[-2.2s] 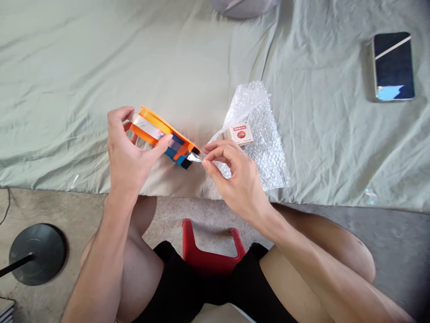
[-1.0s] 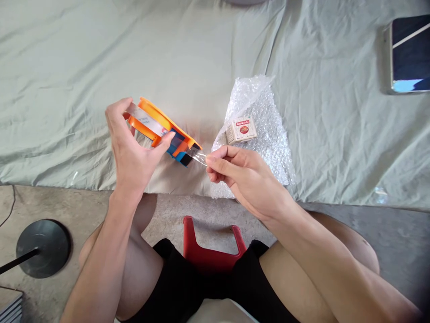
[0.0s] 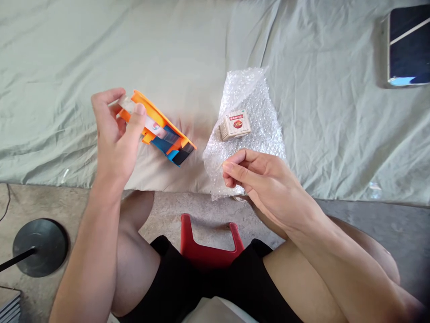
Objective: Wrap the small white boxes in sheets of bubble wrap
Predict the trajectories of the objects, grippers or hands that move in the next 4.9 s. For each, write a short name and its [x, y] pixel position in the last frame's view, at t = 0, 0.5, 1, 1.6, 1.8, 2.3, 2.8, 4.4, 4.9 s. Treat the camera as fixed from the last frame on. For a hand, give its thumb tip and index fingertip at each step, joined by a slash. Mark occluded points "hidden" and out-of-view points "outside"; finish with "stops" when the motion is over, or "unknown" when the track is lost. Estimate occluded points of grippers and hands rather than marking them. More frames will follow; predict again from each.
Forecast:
orange and blue tape dispenser: [155, 128] [157, 129] [157, 128] [154, 126] [148, 123] [164, 131] [156, 114] outside outside
strip of clear tape: [207, 159] [210, 160] [210, 164] [202, 164] [196, 161] [189, 155] [185, 150] [334, 78] [271, 115]
right hand: [218, 163]/[228, 174] [218, 163]/[233, 180] [216, 172]/[230, 184] [200, 175]/[217, 179] [194, 169]/[212, 175] [182, 157]/[203, 165] [182, 150]/[198, 161] [379, 67]/[339, 98] [288, 87]/[278, 114]

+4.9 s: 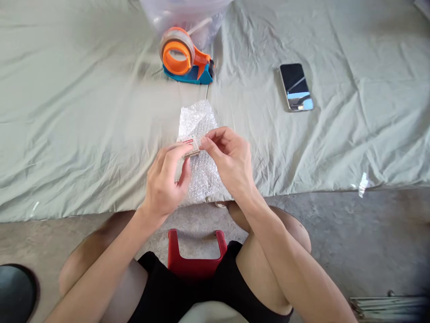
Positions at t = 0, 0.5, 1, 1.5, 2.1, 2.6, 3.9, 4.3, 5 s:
sheet of bubble wrap: [200, 158] [200, 158] [200, 158] [200, 158] [193, 156] [188, 157] [188, 153] [190, 154] [189, 166]
strip of clear tape: [196, 144] [200, 154] [184, 153] [159, 133] [132, 111] hidden hidden hidden [195, 118]
left hand: [186, 158]/[196, 146] [200, 159]/[203, 153] [179, 147]/[178, 150] [151, 139]/[121, 116] [168, 148]/[135, 107] [186, 144]/[165, 105] [184, 144]/[162, 103] [191, 143]/[171, 99] [177, 147]/[195, 123]
right hand: [197, 129]/[205, 141] [191, 154]/[203, 158] [202, 153]/[191, 155] [220, 143]/[223, 134] [205, 142]/[212, 145] [190, 142]/[190, 153] [182, 147]/[184, 139] [187, 143]/[191, 140] [205, 153]/[187, 154]

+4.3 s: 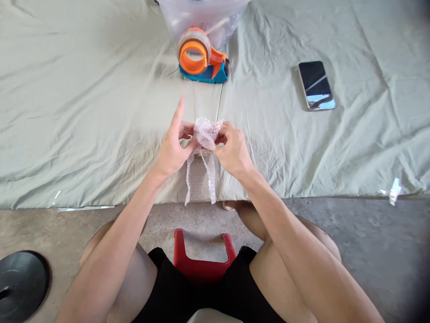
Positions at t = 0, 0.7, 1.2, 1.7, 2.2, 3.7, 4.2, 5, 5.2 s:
sheet of bubble wrap: [204, 151] [203, 163] [206, 169] [207, 154] [211, 148] [200, 144] [197, 147] [207, 153] [207, 153]
strip of clear tape: hidden [212, 114] [210, 131] [194, 117] [193, 110] hidden hidden hidden [194, 140]
left hand: [205, 141]/[187, 96] [191, 143]/[212, 118] [188, 157]/[208, 134] [201, 149]/[199, 119] [206, 141]/[193, 110] [199, 137]/[182, 112] [194, 131]/[173, 111] [202, 146]/[189, 128] [200, 140]/[181, 118]
right hand: [200, 140]/[204, 138] [218, 151]/[201, 151] [212, 158]/[197, 147] [209, 154]/[200, 153] [204, 158]/[210, 160] [209, 144]/[195, 141] [206, 154]/[192, 144] [205, 163]/[194, 144] [202, 163]/[194, 140]

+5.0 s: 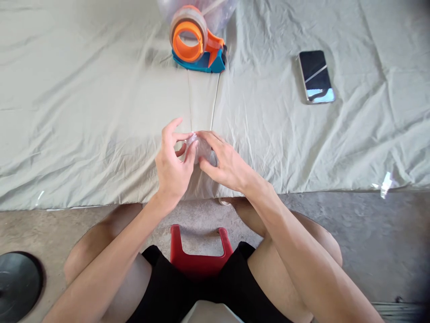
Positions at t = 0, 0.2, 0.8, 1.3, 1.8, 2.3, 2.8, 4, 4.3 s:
strip of clear tape: hidden [188, 134] [189, 133] [192, 132] [190, 134] [184, 121] [190, 122] hidden hidden
left hand: [198, 141]/[183, 121] [196, 135]/[174, 110] [190, 134]/[175, 108] [192, 126]/[184, 125] [190, 123]/[175, 122] [198, 128]/[181, 99] [194, 130]/[188, 102] [193, 132]/[196, 100] [192, 132]/[197, 100]
right hand: [201, 158]/[189, 138] [197, 159]/[189, 134] [197, 157]/[186, 141] [195, 154]/[188, 148] [195, 155]/[191, 149] [193, 155]/[189, 150] stops

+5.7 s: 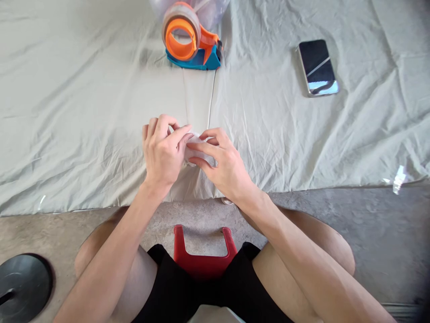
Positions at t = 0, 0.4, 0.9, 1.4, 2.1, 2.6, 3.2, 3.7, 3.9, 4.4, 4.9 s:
sheet of bubble wrap: [196, 150] [194, 150] [199, 150] [194, 148] [195, 150] [189, 151] [194, 150] [198, 149] [200, 148] [206, 155] [211, 161]
left hand: [187, 129]/[194, 133] [192, 129]/[194, 146] [191, 136]/[196, 146] [183, 132]/[196, 146] [185, 135]/[191, 145] [160, 137]/[169, 112] [189, 134]/[199, 118] [186, 138]/[198, 126] [183, 134]/[194, 125] [209, 135]/[212, 130] [203, 147]/[207, 151]
right hand: [193, 154]/[183, 149] [194, 155]/[184, 150] [193, 156]/[190, 142] [193, 153]/[183, 147] [195, 161]/[183, 136] [196, 141]/[187, 131] [194, 135]/[191, 149] [196, 139]/[190, 147] [201, 130]/[191, 133] [257, 92]/[226, 85] [238, 81]/[221, 82]

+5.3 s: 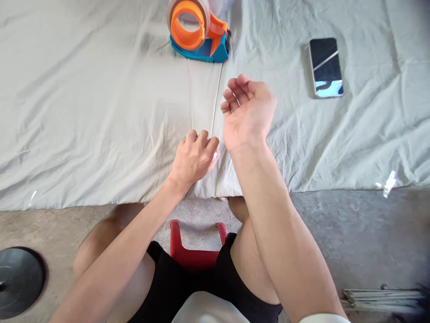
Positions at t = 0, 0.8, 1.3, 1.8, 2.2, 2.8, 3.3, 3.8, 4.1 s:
sheet of bubble wrap: [214, 157] [198, 150] [204, 154] [195, 129] [198, 131] [200, 137] [198, 141] stops
left hand: [210, 143]/[210, 151] [151, 99]/[174, 103] [203, 167]/[210, 136] [199, 143]/[191, 103] [189, 144]/[193, 113] [192, 148]/[196, 103] [174, 145]/[197, 119] [179, 145]/[200, 120] [180, 144]/[201, 122]
right hand: [249, 73]/[227, 79] [250, 76]/[246, 78] [222, 90]/[215, 104] [195, 105]/[203, 123] [190, 102]/[214, 125] [190, 118]/[197, 125] [186, 128]/[202, 126] [194, 130]/[200, 128] [195, 132]/[206, 131]

